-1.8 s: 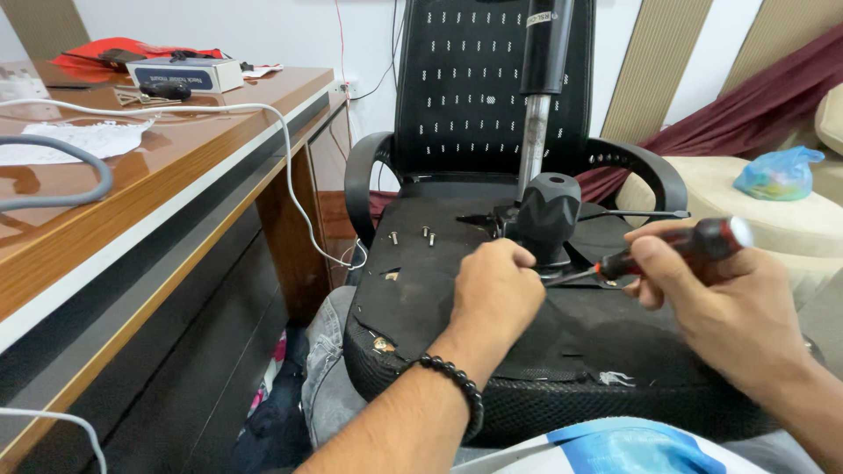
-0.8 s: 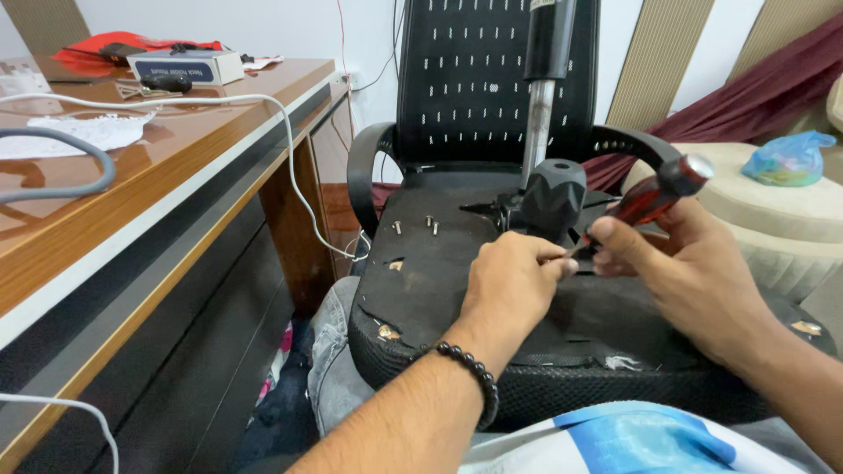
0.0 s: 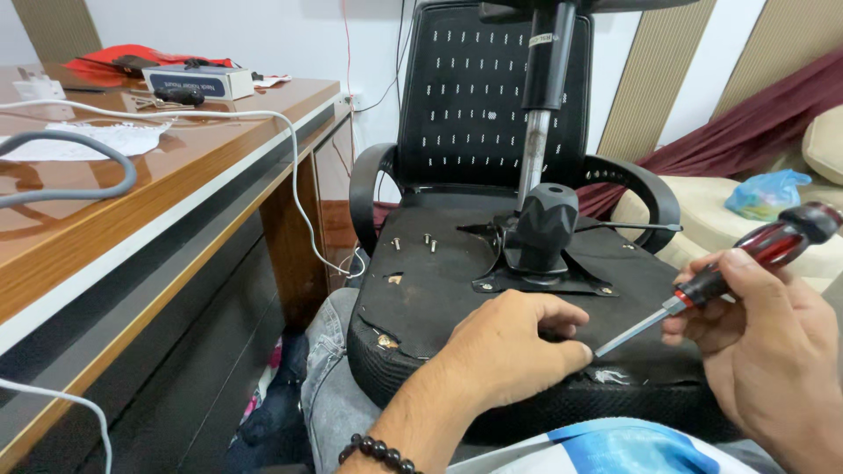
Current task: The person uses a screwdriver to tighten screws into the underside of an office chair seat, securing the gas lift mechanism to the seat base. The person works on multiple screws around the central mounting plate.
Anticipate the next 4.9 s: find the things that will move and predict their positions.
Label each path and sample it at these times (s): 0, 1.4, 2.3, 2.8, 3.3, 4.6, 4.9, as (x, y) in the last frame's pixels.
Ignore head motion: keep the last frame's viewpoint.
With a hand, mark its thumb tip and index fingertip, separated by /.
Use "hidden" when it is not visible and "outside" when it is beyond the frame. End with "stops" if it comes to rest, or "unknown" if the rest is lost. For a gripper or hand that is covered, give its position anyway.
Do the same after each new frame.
red and black screwdriver: (718, 276) (605, 226) (582, 246) (545, 243) (548, 243) (501, 227) (494, 224)
black chair seat with gas lift: (547, 296) (565, 304) stops
small silver screw: (433, 245) (433, 245) (454, 281) (412, 254) (426, 281) (419, 293) hidden
left hand: (572, 361)/(572, 329) (435, 306)/(400, 295) (446, 281)/(448, 249) (410, 262)/(431, 237) (428, 286)/(435, 277) (421, 297)/(428, 282) (430, 296)/(433, 281)
right hand: (741, 254)/(705, 271) (604, 220)/(583, 219) (582, 246)/(564, 238) (556, 235)/(531, 234) (557, 235)/(536, 236) (502, 221)/(491, 219) (486, 216)/(480, 219)

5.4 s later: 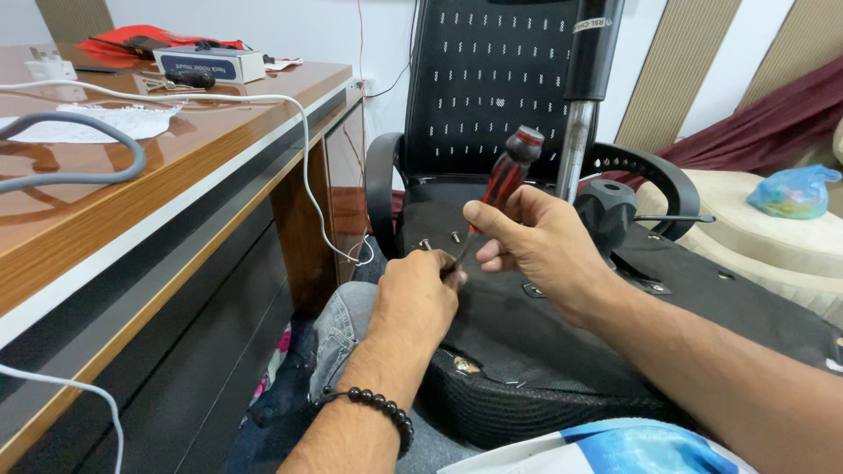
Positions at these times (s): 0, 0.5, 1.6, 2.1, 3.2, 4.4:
red and black screwdriver: (494, 198) (490, 193) (487, 200) (499, 200) (460, 199) (482, 195)
left hand: (460, 275)/(454, 265) (453, 277)/(455, 268) (434, 289)/(435, 262) (433, 289)/(431, 262) (442, 275)/(442, 272) (453, 274)/(448, 271)
right hand: (474, 210)/(477, 214) (478, 193)/(486, 183) (506, 159)/(516, 131) (529, 159)/(534, 120) (473, 175)/(475, 115) (482, 178)/(520, 135)

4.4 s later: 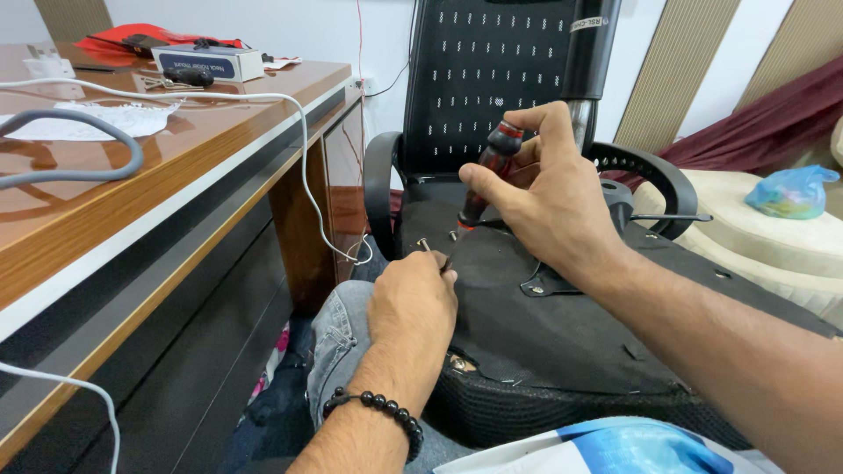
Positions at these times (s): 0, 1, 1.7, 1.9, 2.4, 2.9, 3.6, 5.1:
red and black screwdriver: (479, 195) (480, 208) (477, 206) (495, 211) (571, 190) (678, 241) (678, 241) (724, 300)
black chair seat with gas lift: (587, 298) (587, 298) (587, 298) (587, 298) (587, 298) (585, 299) (580, 298) (567, 297)
left hand: (451, 274)/(446, 271) (462, 257)/(452, 266) (458, 260)/(450, 275) (460, 271)/(452, 273) (452, 283)/(450, 263) (468, 261)/(443, 250) (451, 265)/(444, 250) (598, 251)/(534, 241)
right hand: (479, 178)/(518, 135) (473, 189)/(501, 139) (491, 198)/(509, 139) (488, 191)/(512, 174) (578, 163)/(591, 150) (691, 228)/(716, 197) (694, 224)/(710, 204) (708, 242)/(706, 280)

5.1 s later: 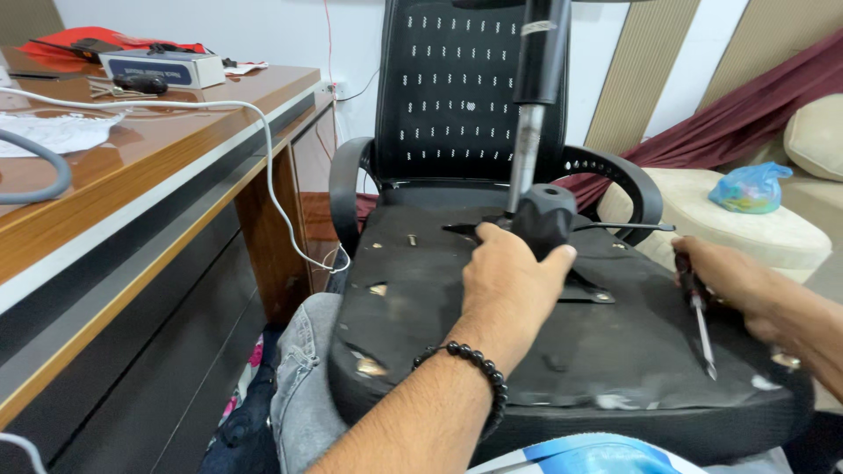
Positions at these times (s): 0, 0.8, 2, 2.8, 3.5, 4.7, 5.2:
red and black screwdriver: (693, 300) (692, 332) (782, 228) (732, 217) (699, 230) (672, 229) (681, 224)
black chair seat with gas lift: (540, 303) (485, 308) (477, 306) stops
left hand: (566, 257)/(504, 248) (532, 253)/(489, 270) (648, 300)/(645, 294) (649, 318)/(649, 314) (646, 320)/(645, 314) (654, 311)/(639, 308) (656, 311)/(638, 307)
right hand: (676, 243)/(675, 281) (670, 247)/(664, 298) outside/(818, 192) (760, 167)/(741, 181) (703, 197)/(705, 202) (659, 234)/(659, 235) (684, 208)/(670, 199)

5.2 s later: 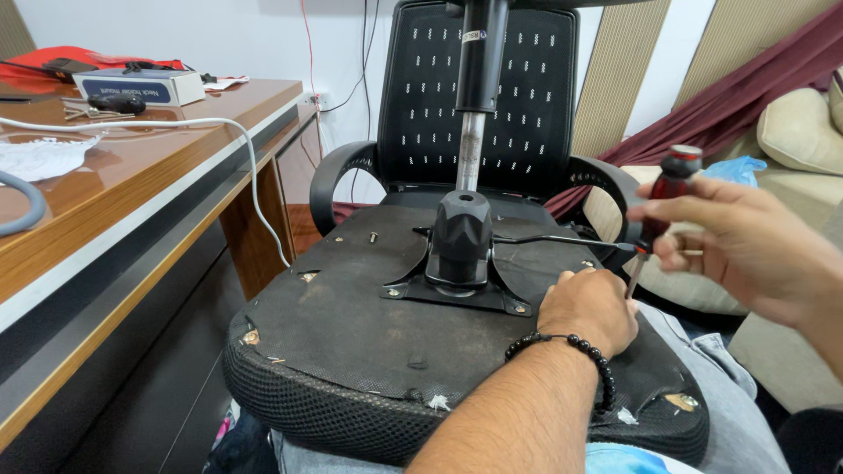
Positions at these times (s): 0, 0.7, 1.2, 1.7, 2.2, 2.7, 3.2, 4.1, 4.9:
red and black screwdriver: (656, 221) (643, 223) (668, 229) (662, 229) (661, 222) (670, 224) (661, 222) (666, 231) (671, 231)
right hand: (656, 205)/(645, 196) (630, 230)/(625, 225) (630, 224)/(640, 232) (644, 237)/(650, 234) (661, 231)/(654, 221) (669, 231)/(654, 210) (660, 237)/(654, 228) (671, 240)/(657, 221) (653, 244)/(659, 237)

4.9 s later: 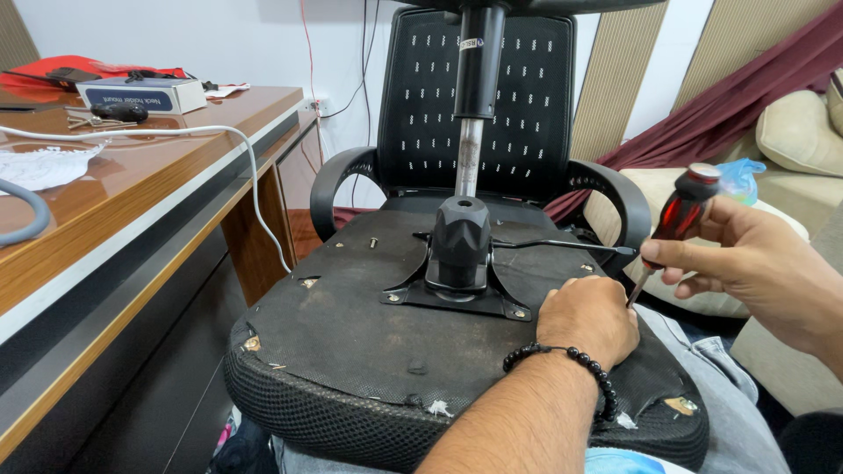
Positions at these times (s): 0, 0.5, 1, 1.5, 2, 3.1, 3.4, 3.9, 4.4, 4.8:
red and black screwdriver: (669, 234) (679, 233) (687, 235) (679, 239) (656, 236) (598, 221) (592, 230) (591, 216) (569, 210) (545, 210)
left hand: (633, 314)/(618, 314) (634, 314)/(623, 315) (639, 314)/(630, 312) (641, 315)/(622, 316) (636, 314)/(614, 310) (450, 285)/(433, 281) (479, 275)/(421, 268) (501, 284)/(444, 275) (551, 293)/(535, 297) (543, 294)/(532, 300)
right hand: (651, 247)/(657, 240) (662, 243)/(655, 238) (657, 238)/(668, 241) (650, 253)/(661, 254) (646, 251)/(639, 238) (594, 220)/(581, 220) (593, 221)/(583, 220) (594, 207)/(584, 210) (562, 207)/(549, 215) (560, 216)/(537, 209)

